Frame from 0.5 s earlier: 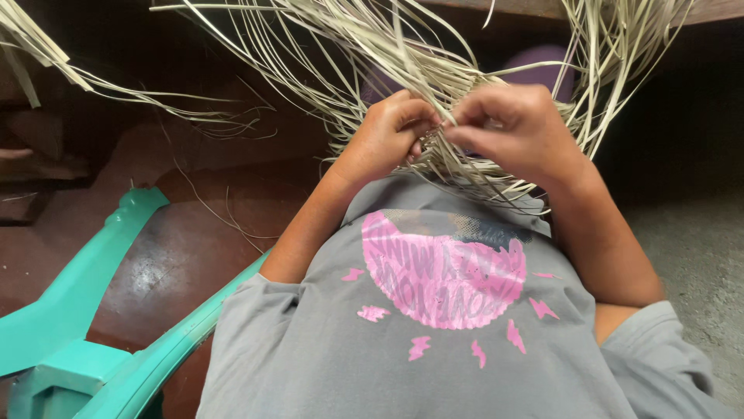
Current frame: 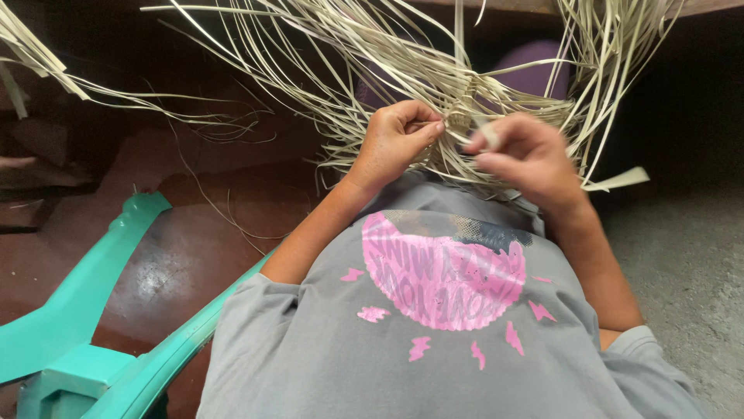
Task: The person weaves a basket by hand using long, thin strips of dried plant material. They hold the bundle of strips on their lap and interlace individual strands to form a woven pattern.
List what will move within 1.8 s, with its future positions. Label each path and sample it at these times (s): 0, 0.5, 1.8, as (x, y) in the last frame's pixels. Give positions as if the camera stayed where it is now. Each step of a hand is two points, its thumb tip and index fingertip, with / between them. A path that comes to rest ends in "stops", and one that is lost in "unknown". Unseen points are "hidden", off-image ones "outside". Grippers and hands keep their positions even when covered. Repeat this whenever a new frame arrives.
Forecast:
right hand: (480, 157)/(496, 142) (653, 104)/(660, 71) (500, 91)/(518, 101)

